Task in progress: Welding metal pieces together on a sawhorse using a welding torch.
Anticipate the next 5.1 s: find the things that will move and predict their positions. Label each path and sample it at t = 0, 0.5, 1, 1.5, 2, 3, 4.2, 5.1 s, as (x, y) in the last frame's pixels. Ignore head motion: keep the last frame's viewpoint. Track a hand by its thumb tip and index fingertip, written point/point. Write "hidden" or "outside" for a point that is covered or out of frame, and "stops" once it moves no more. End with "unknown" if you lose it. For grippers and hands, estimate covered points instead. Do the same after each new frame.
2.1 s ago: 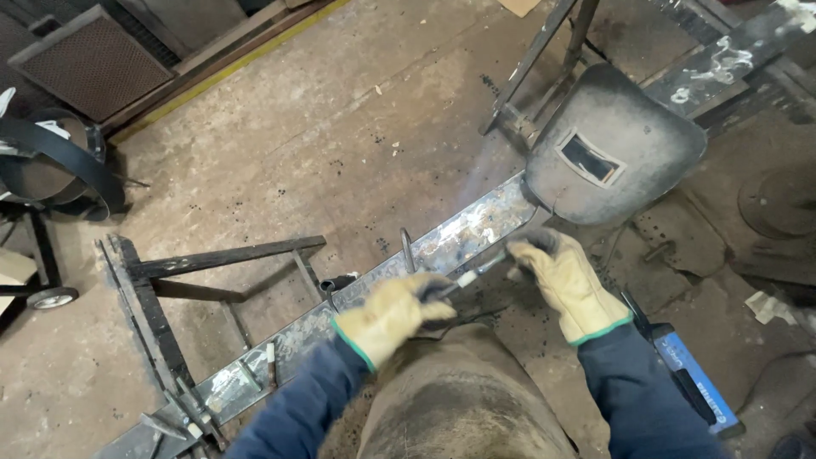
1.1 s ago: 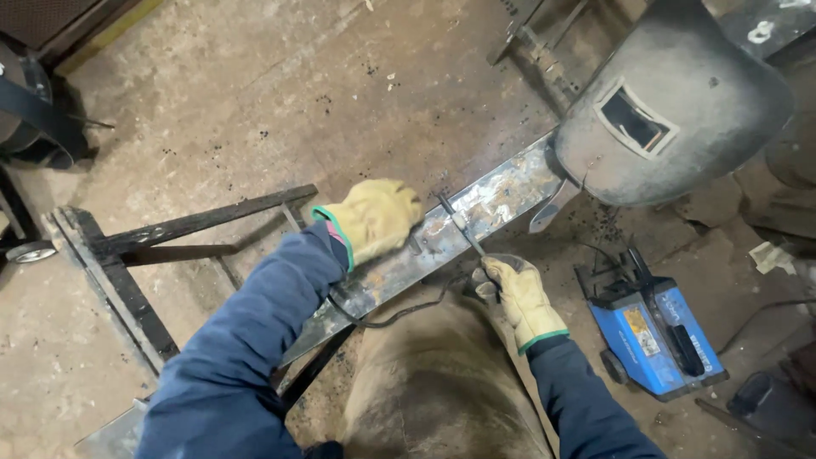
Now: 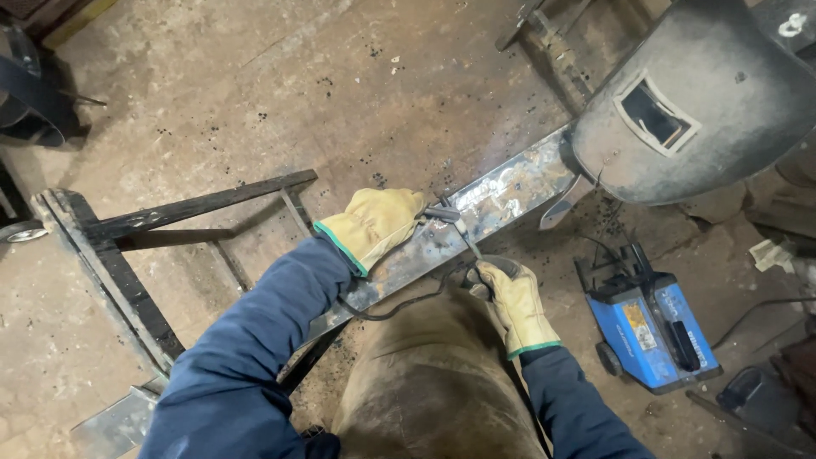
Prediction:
metal rod with white band: (463, 231) (463, 249) (470, 261) (470, 260) (462, 255) (407, 246) stops
handheld welding shield: (689, 105) (689, 105) (689, 105) (689, 105) (689, 105) (618, 104) (596, 300) (567, 306)
electrode holder (welding torch): (323, 243) (323, 243) (323, 243) (323, 243) (323, 243) (312, 246) (351, 283) (356, 291)
bent steel bar piece: (439, 213) (435, 218) (433, 222) (433, 226) (432, 228) (360, 229) stops
left hand: (411, 214)/(412, 213) (407, 224)/(411, 221) (408, 232)/(412, 229) (405, 240)/(406, 242) (382, 277)/(390, 264) (317, 243)/(307, 240) (342, 332)/(326, 290) (344, 338)/(336, 301)
right hand: (485, 263)/(480, 262) (491, 239)/(470, 232) (486, 236)/(472, 229) (492, 251)/(475, 245) (512, 228)/(493, 224) (517, 205)/(511, 210) (508, 378)/(494, 384) (488, 401)/(481, 413)

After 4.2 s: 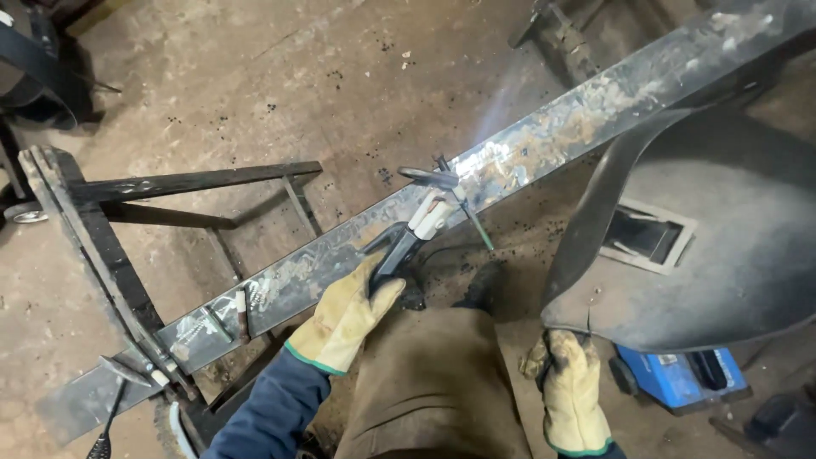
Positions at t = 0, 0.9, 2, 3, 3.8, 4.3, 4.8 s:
handheld welding shield: (682, 229) (649, 240) (691, 239) (559, 254) (557, 251) (685, 191) (693, 65)
electrode holder (welding torch): (408, 240) (412, 248) (413, 249) hidden hidden (336, 204) (317, 200)
left hand: (399, 286)/(384, 246) (401, 292)/(394, 256) (403, 291)/(397, 256) (397, 278)/(397, 252) (388, 274)/(382, 244) (361, 256)/(347, 232) (321, 224)/(294, 237)
right hand: (562, 337)/(544, 346) (539, 361)/(531, 374) (575, 359)/(540, 355) (505, 374)/(501, 378) (509, 370)/(502, 370) (574, 320)/(558, 332) (609, 157)/(597, 164)

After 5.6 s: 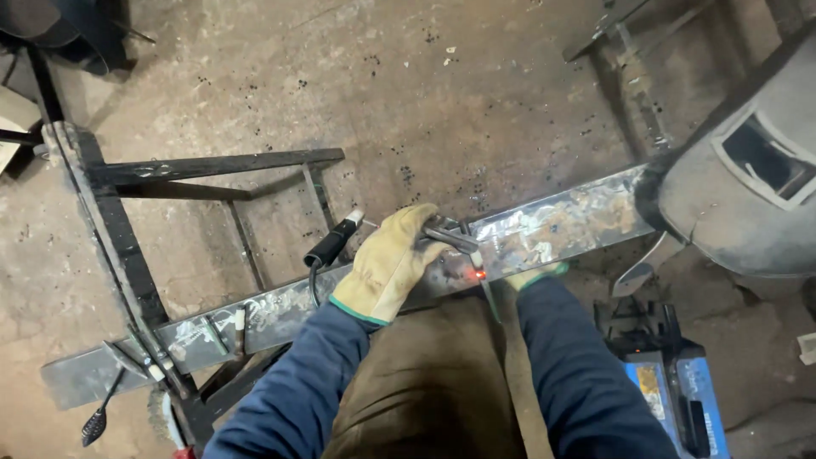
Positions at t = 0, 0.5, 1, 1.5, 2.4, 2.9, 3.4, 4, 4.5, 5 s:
metal rod with white band: (479, 266) (490, 273) (499, 276) (501, 271) (482, 270) (486, 268) (489, 272) stops
electrode holder (welding torch): (334, 241) (334, 241) (334, 241) (334, 241) (334, 241) (334, 241) (334, 241) (334, 241) (334, 241) (347, 255)
bent steel bar piece: (449, 238) (450, 240) (444, 241) (450, 245) (449, 256) (453, 250) (452, 248) (450, 238) (454, 239) (471, 244)
left hand: (442, 254)/(432, 212) (440, 252)/(436, 220) (433, 250)/(434, 221) (438, 245)/(440, 225) (436, 249)/(435, 230) (438, 248)/(440, 228) (434, 248)/(440, 229) (438, 241)/(441, 220) (437, 241)/(443, 218) (372, 226)/(342, 241)
right hand: (534, 235)/(516, 219) (500, 210)/(483, 208) (473, 234)/(470, 232) (526, 278)/(519, 258) (500, 310)/(497, 309) (503, 311)/(503, 308) (527, 268)/(508, 277) (538, 276)/(518, 276) (552, 257)/(530, 251) (664, 297)/(620, 271)

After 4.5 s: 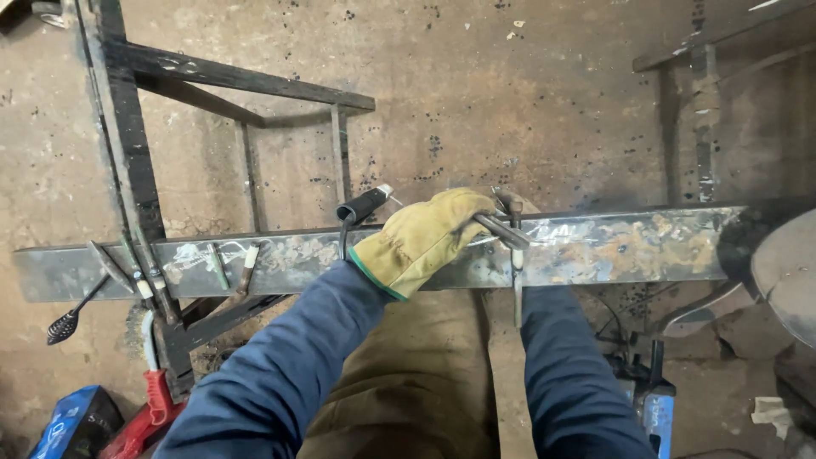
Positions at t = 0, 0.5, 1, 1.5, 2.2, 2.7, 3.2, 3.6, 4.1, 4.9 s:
metal rod with white band: (516, 261) (530, 270) stops
handheld welding shield: (784, 274) (784, 274) outside outside outside (713, 411) (612, 373) outside (677, 388) (625, 381)
electrode holder (welding torch): (363, 204) (371, 216) (343, 169) (450, 252) (473, 266) (471, 268) (472, 270) (474, 271) (442, 291) (405, 291)
bent steel bar piece: (501, 231) (523, 243) stops
left hand: (476, 226)/(488, 204) (406, 194)/(367, 201) (358, 238)/(326, 221) (418, 304)/(412, 258) (435, 310)/(437, 268) (438, 310)/(439, 264) (422, 297)/(433, 272) (435, 310)/(438, 267) (441, 318)/(446, 271) (420, 301)/(427, 270)
right hand: (571, 263)/(548, 251) (687, 332)/(645, 296) (675, 306)/(657, 315) (628, 414)/(612, 408) (569, 435)/(539, 445) (526, 433)/(511, 430) (496, 428)/(488, 417) outside (508, 432)/(497, 421) (498, 434)/(492, 430)

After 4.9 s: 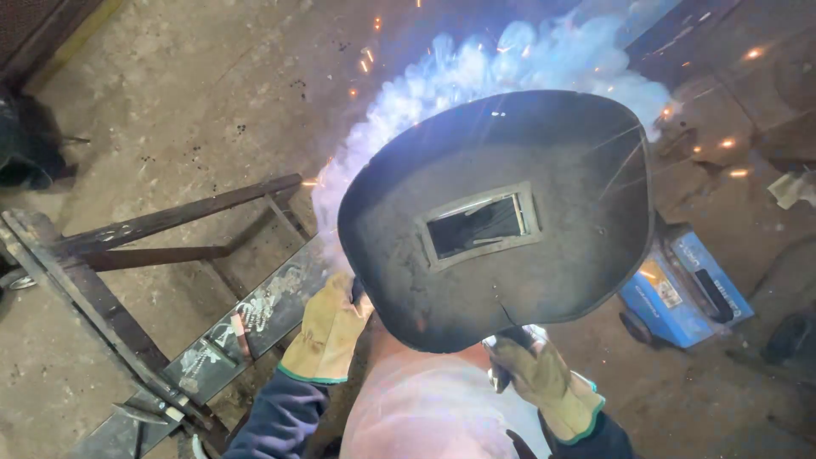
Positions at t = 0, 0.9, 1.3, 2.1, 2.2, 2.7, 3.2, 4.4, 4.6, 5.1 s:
metal rod with white band: (407, 199) (407, 199) (407, 199) (399, 192) (409, 195) (415, 183) (421, 229) outside outside outside
handheld welding shield: (497, 219) (648, 96) (609, 7) (590, 45) stops
electrode holder (welding torch): (357, 291) (269, 221) (281, 233) (284, 244) stops
bent steel bar piece: (367, 177) (367, 177) (367, 177) (328, 157) (337, 159) (334, 182) hidden hidden hidden hidden
chipping hammer with spring handle: (138, 436) (138, 436) (138, 436) (138, 436) (138, 436) (138, 436) (138, 436) (158, 414) (128, 434) (306, 389)
left hand: (370, 289)/(359, 262) (302, 265)/(271, 250) (282, 247)/(271, 259) (362, 185)/(342, 160) (369, 190)/(354, 164) (351, 203)/(356, 180) (399, 231)/(377, 190) outside outside outside/(217, 440)
right hand: (497, 349)/(494, 351) (555, 241)/(539, 245) (546, 128)/(535, 135) (406, 166)/(411, 138) (412, 167)/(414, 143) (479, 256)/(465, 244) (505, 232)/(501, 233) (166, 414)/(174, 403) (159, 423)/(158, 413) (320, 369)/(306, 359)

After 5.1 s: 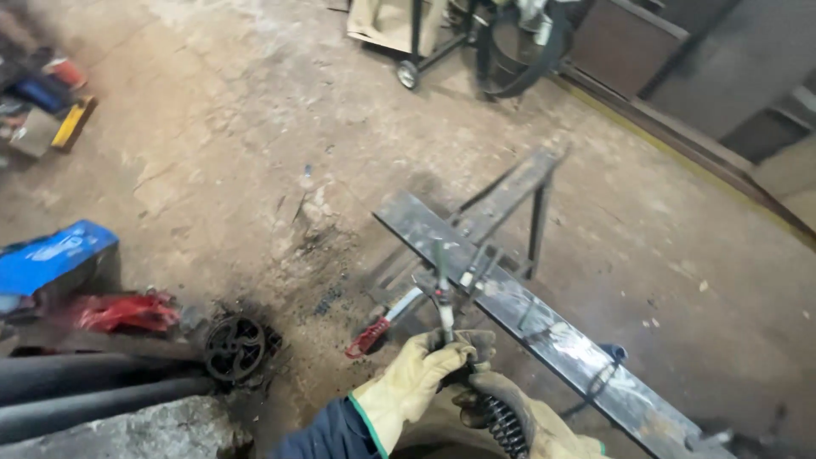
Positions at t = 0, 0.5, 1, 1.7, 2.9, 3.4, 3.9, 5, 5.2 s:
metal rod with white band: (444, 306) (527, 363) (533, 366) (518, 348) (530, 366) (548, 383) (546, 379) (535, 381) (533, 383)
chipping hammer with spring handle: (491, 402) (551, 435) (568, 449) (553, 398) (566, 415) (572, 416) (564, 408) (557, 414) (553, 413)
left hand: (460, 347)/(472, 348) (530, 392)/(531, 383) (530, 394)/(520, 382) (486, 386)/(495, 362) (510, 380)/(489, 382) (529, 396)/(509, 394) (521, 390)/(503, 387) (500, 387)/(491, 380) (499, 387)/(491, 382)
right hand: (503, 407)/(485, 376) outside/(573, 434) outside/(560, 442) (569, 458)/(567, 446) outside/(581, 458) outside outside outside/(565, 458) outside/(557, 458)

